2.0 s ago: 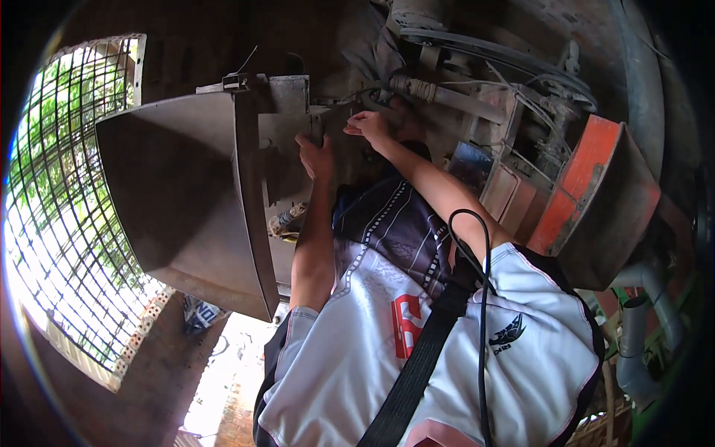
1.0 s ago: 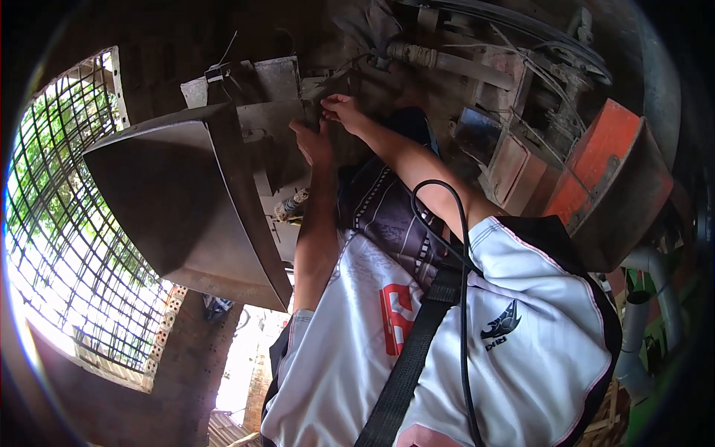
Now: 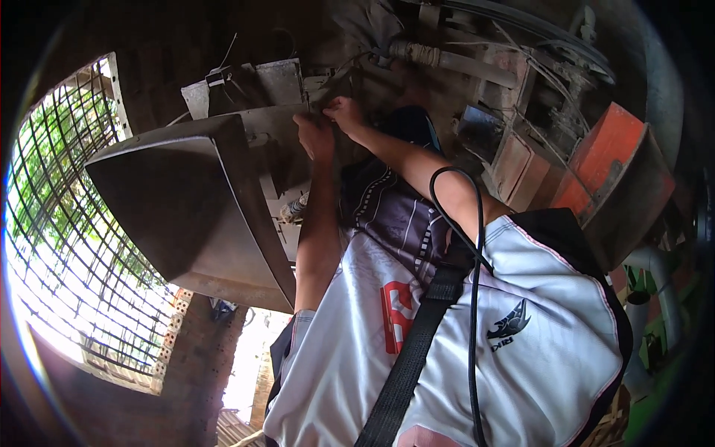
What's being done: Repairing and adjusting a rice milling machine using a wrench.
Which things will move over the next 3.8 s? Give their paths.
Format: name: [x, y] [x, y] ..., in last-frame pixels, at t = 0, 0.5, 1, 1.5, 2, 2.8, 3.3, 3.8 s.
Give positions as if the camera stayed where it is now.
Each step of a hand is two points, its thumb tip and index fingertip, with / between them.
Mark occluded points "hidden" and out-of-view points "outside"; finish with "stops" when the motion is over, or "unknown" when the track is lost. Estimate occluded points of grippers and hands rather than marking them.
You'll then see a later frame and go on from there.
small metal wrench: [320, 110] [323, 113] [328, 116] [328, 107] [326, 111] [333, 111] [304, 95] [350, 81]
right hand: [322, 112]/[326, 109] [324, 108]/[327, 106] [331, 108]/[328, 117] [331, 101]/[334, 110] [329, 107]/[332, 108] [331, 104]/[336, 108] [296, 93]/[309, 91] [353, 88]/[355, 89]

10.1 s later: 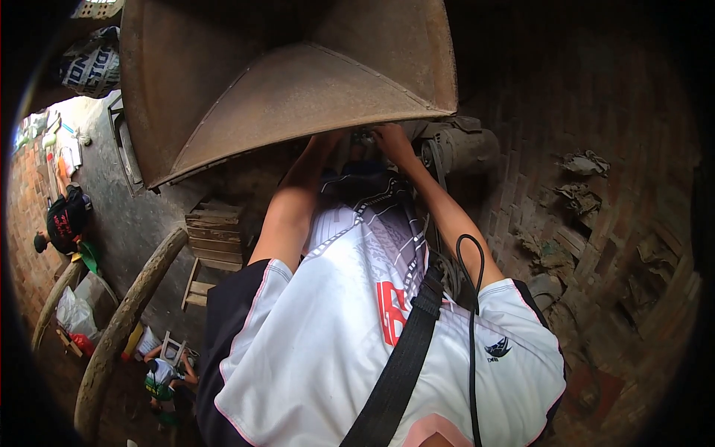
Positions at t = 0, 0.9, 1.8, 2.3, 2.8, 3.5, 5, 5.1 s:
left hand: [358, 118]/[356, 100] [354, 113]/[354, 97] [349, 133]/[348, 116] [352, 132]/[351, 116] unknown
right hand: [376, 134]/[378, 132] [384, 126]/[387, 118] [367, 136]/[368, 128] [347, 137]/[347, 134] [344, 136]/[337, 138] [362, 122]/[370, 113] [346, 147]/[342, 146] [338, 146]/[333, 147]

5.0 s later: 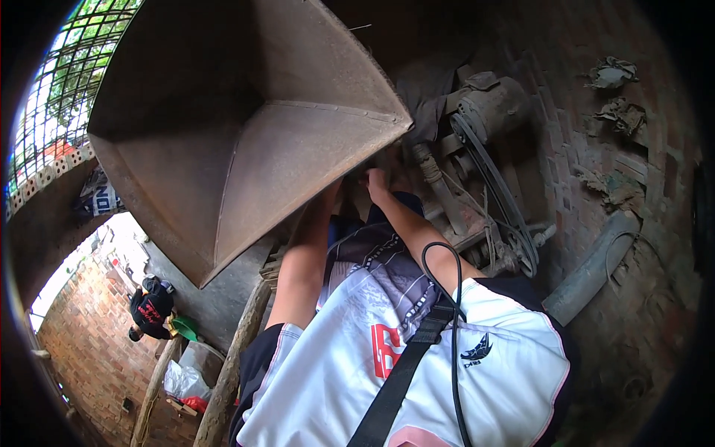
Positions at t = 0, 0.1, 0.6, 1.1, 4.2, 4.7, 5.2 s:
small metal wrench: hidden hidden [352, 179] [365, 171] [385, 141] [386, 138] hidden
right hand: [364, 168]/[361, 168] [354, 173]/[351, 175] [352, 178]/[363, 166] [363, 155]/[362, 155] [397, 128]/[394, 130] [373, 138]/[370, 139] [355, 162]/[348, 163]

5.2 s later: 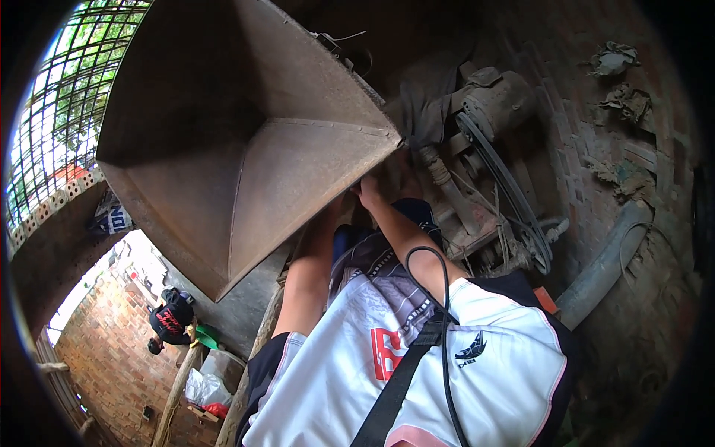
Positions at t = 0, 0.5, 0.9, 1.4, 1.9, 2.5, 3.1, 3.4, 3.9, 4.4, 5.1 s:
small metal wrench: hidden hidden hidden hidden hidden hidden [363, 171] [375, 158] [393, 139] [367, 160] [356, 178]
right hand: [362, 169]/[356, 170] [347, 188]/[347, 188] [362, 154]/[368, 147] [401, 130]/[400, 135] [396, 132]/[390, 136] [345, 174]/[345, 188] [354, 171]/[357, 165] [356, 160]/[363, 163] [400, 122]/[396, 127] [366, 157]/[365, 158] [348, 189]/[361, 169]

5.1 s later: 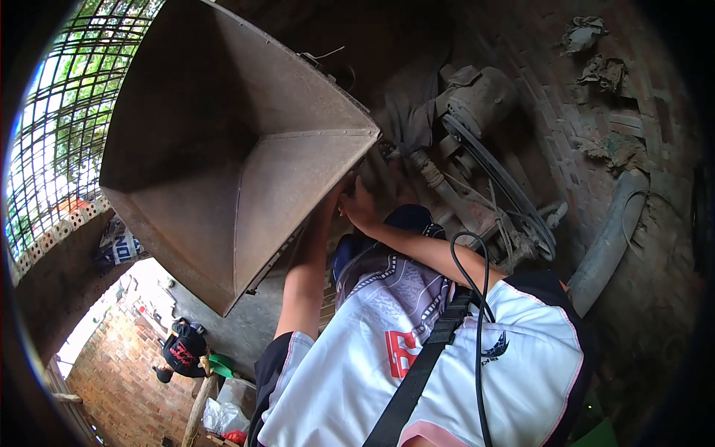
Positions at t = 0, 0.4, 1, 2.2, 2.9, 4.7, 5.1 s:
small metal wrench: [350, 187] [357, 172] [377, 144] [383, 158] [362, 174] [380, 160] hidden
left hand: [352, 174]/[336, 157] [352, 173]/[343, 159] [358, 177]/[344, 157] [348, 172]/[335, 165] [340, 188]/[311, 178] unknown
right hand: [342, 198]/[353, 178] [346, 175]/[352, 167] [376, 131]/[382, 139] [385, 154]/[388, 149] [372, 171]/[367, 165] [378, 155]/[374, 151] [368, 172]/[368, 160]

